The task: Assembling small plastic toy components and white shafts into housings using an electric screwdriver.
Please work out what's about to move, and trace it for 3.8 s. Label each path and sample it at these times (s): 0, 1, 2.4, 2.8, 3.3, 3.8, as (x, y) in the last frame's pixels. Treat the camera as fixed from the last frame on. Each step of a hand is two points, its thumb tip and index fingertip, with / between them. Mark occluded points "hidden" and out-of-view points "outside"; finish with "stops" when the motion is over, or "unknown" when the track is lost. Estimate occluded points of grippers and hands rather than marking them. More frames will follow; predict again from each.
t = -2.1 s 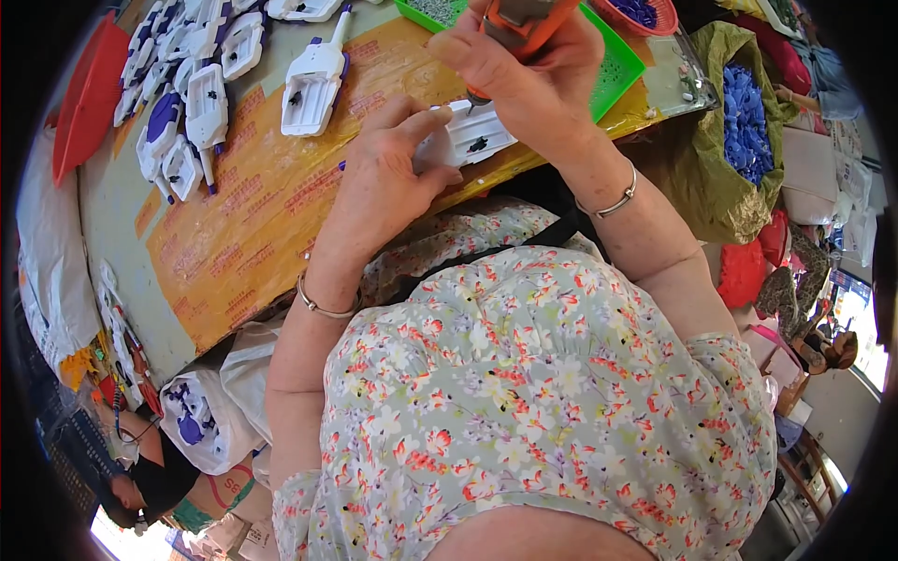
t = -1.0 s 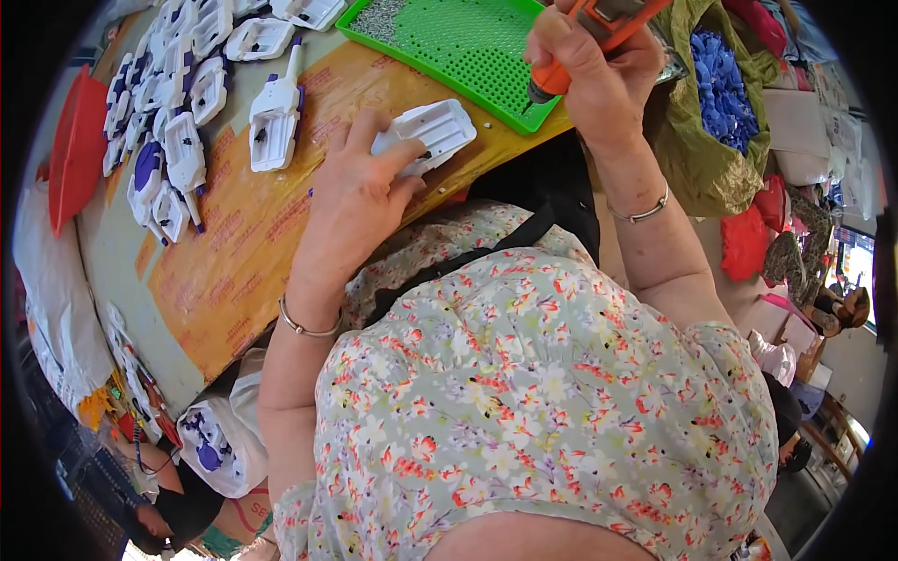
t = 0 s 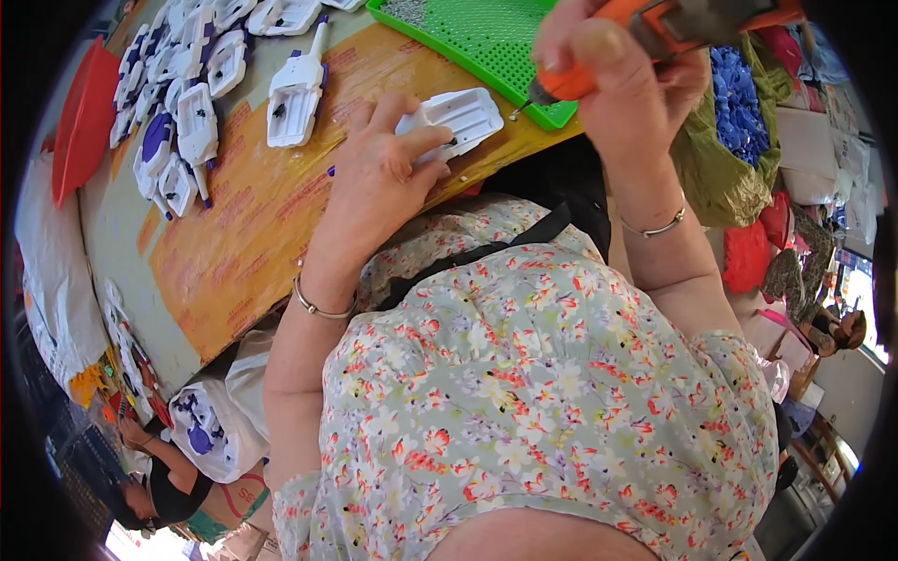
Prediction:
orange electric screwdriver: (659, 31) (525, 34) (602, 43) (568, 34) (569, 53) (571, 98)
white and purple plastic toy housing: (446, 128) (443, 136) (342, 152) (285, 415) hidden hidden
white and purple plastic toy housing: (296, 98) (296, 98) (298, 146) (285, 392) hidden hidden
left hand: (433, 167)/(441, 131) (440, 167)/(449, 141) (338, 195)/(313, 134) (291, 439)/(276, 391) (310, 382)/(305, 368) (367, 4)/outside
right hand: (577, 10)/outside (429, 97)/(457, 69) (510, 89)/(526, 46) (480, 81)/(500, 36) (471, 111)/(493, 56) (467, 181)/(488, 109)

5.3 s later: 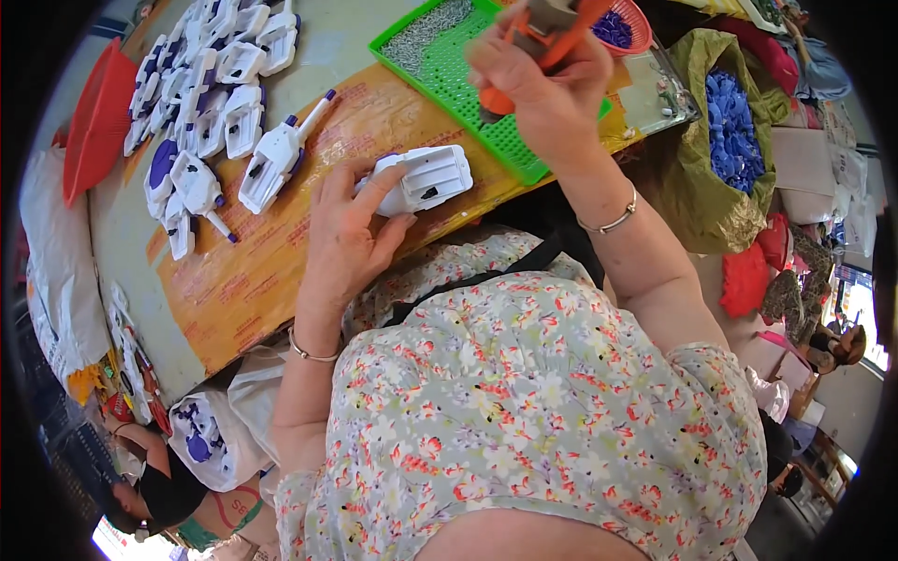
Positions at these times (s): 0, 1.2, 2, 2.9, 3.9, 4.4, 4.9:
orange electric screwdriver: (540, 35) (517, 39) (470, 54) (438, 66) (533, 51) (569, 52) (527, 64)
white and purple plastic toy housing: (418, 180) (429, 180) (430, 181) (431, 181) (432, 173) stops
left hand: (402, 219)/(399, 170) (420, 219)/(412, 173) (424, 216)/(419, 172) (423, 213)/(420, 170) (420, 213)/(425, 190) (427, 205)/(435, 184) (431, 207)/(437, 186)
right hand: (513, 76)/(546, 64) (445, 63)/(485, 46) (388, 115)/(421, 90) (371, 117)/(400, 80) (465, 93)/(503, 64) (484, 88)/(524, 40) (412, 116)/(436, 55)

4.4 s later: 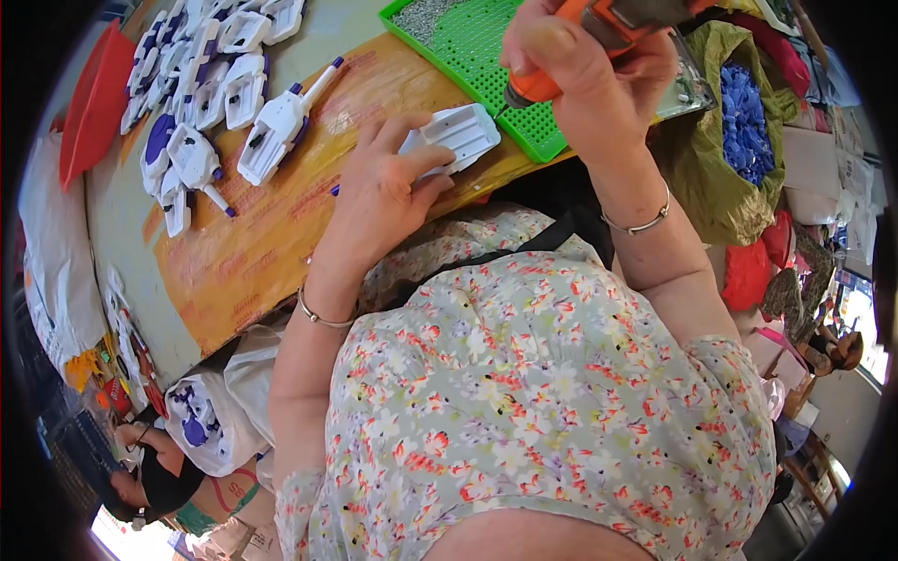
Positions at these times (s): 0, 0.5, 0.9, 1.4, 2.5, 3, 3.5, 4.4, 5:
orange electric screwdriver: (603, 25) (553, 37) (531, 46) (646, 33) (630, 36) (558, 36) (504, 46) (592, 33) (624, 20)
white and purple plastic toy housing: (448, 142) (441, 144) (437, 151) (419, 138) (419, 147) (420, 148) (424, 152) (310, 221) (253, 249)
white and purple plastic toy housing: (272, 136) (272, 136) (272, 136) (272, 136) (272, 136) (272, 136) (272, 136) (272, 136) (338, 129)
left hand: (437, 180)/(446, 158) (441, 182)/(448, 161) (442, 184)/(449, 161) (435, 174)/(406, 154) (427, 174)/(424, 124) (434, 182)/(433, 134) (436, 183)/(436, 138) (332, 232)/(313, 186) (356, 152)/(330, 108)
right hand: (512, 54)/(557, 9) (429, 83)/(457, 22) (424, 111)/(446, 84) (496, 84)/(520, 30) (516, 50)/(545, 31) (439, 90)/(480, 17) (404, 98)/(440, 55) (476, 119)/(492, 36) (570, 44)/(585, 11)

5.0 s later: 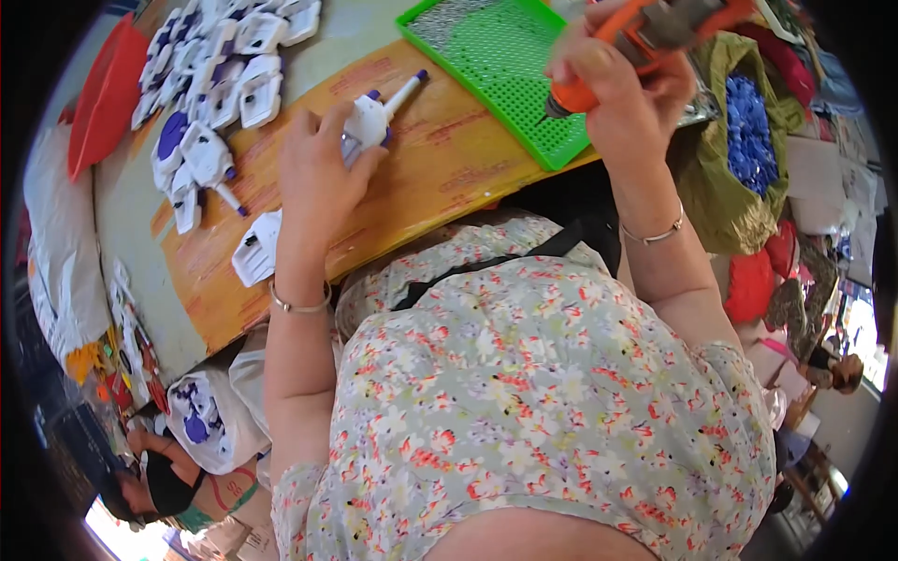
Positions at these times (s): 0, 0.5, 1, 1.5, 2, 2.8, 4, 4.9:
orange electric screwdriver: (645, 39) (634, 63) (636, 74) (642, 67) (619, 83) (502, 93) (640, 75) (530, 42)
white and purple plastic toy housing: (356, 130) (429, 184) (444, 178) (448, 171) (447, 172) (428, 184) (438, 177) (448, 158)
left hand: (372, 154)/(349, 109) (427, 218)/(426, 153) (444, 207)/(444, 150) (447, 197)/(450, 151) (455, 198)/(456, 156) (453, 198)/(451, 164) (396, 192)/(408, 140) (448, 194)/(429, 141)
right hand: (594, 60)/(607, 29) (571, 120)/(597, 88) (552, 85)/(581, 55) (555, 144)/(584, 127) (478, 205)/(511, 123) (411, 175)/(414, 79) (559, 105)/(590, 65) (426, 106)/(469, 35)

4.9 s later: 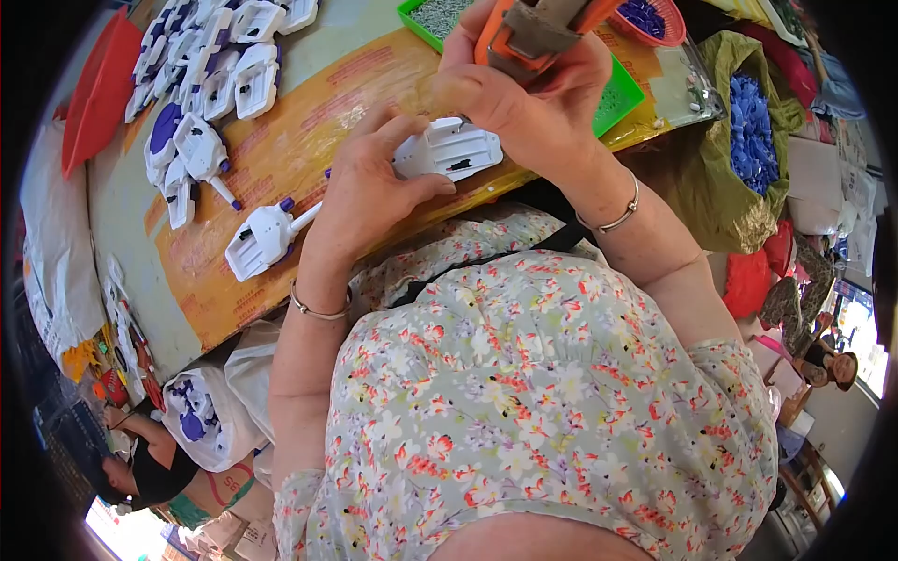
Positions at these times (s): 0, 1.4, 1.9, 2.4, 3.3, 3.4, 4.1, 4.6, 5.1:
orange electric screwdriver: (540, 31) outside outside (586, 4) (548, 41) (552, 44) (688, 65) (675, 75) (633, 81)
white and purple plastic toy housing: (448, 150) (448, 137) (450, 136) (452, 131) (451, 136) (449, 137) (449, 133) (440, 144) (304, 232)
left hand: (447, 186)/(427, 132) (436, 182)/(421, 119) (441, 183)/(425, 120) (438, 178)/(462, 127) (444, 178)/(450, 142) (443, 177)/(449, 141) (434, 166)/(419, 103) (421, 179)/(408, 130) (295, 264)/(273, 234)
right hand: (429, 95)/(475, 22) outside outside outside (436, 105)/(466, 35) (438, 108)/(460, 40) (612, 104)/(596, 39) (571, 100)/(581, 48) (570, 97)/(574, 50)

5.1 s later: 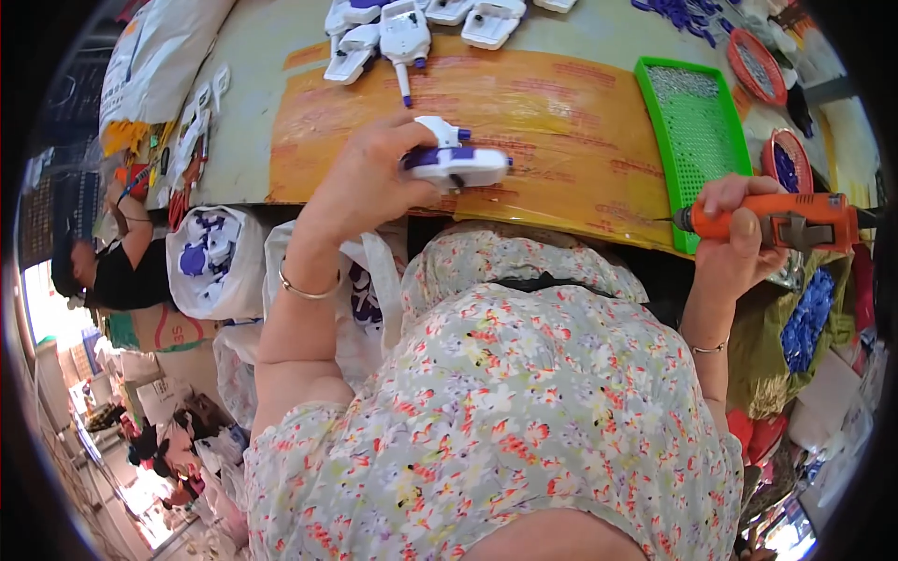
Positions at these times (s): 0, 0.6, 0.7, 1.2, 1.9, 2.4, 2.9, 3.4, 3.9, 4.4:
orange electric screwdriver: (775, 224) (767, 207) (768, 208) (767, 199) (743, 191) (744, 204) (769, 203) (805, 202) (762, 156) (759, 149)
white and purple plastic toy housing: (436, 133) (436, 133) (434, 132) (341, 254) hidden hidden hidden hidden hidden hidden
white and purple plastic toy housing: (457, 165) (448, 164) (452, 171) (336, 285) hidden hidden hidden hidden hidden hidden
white and purple plastic toy housing: (352, 53) (352, 53) (352, 53) (352, 53) (352, 53) (391, 67) (479, 78) (593, 135) (615, 156) (618, 158)
white and purple plastic toy housing: (403, 31) (403, 31) (403, 31) (403, 31) (403, 31) (403, 31) (534, 65) (481, 76) stops
left hand: (428, 186)/(430, 148) (425, 179)/(422, 100) (435, 183)/(433, 101) (314, 305)/(351, 232) (344, 126)/(340, 93) (417, 53)/(394, 22) (482, 84)/(482, 50) (573, 171)/(552, 146) (569, 182)/(608, 163) (580, 189)/(612, 168)
right hand: (738, 210)/(749, 180) (722, 194)/(739, 174) (720, 191)/(738, 172) (723, 185)/(737, 162) (690, 184)/(712, 168) (673, 198)/(709, 171) (699, 189)/(724, 165) (759, 183)/(774, 183) (738, 133)/(758, 145) (719, 120)/(749, 133)

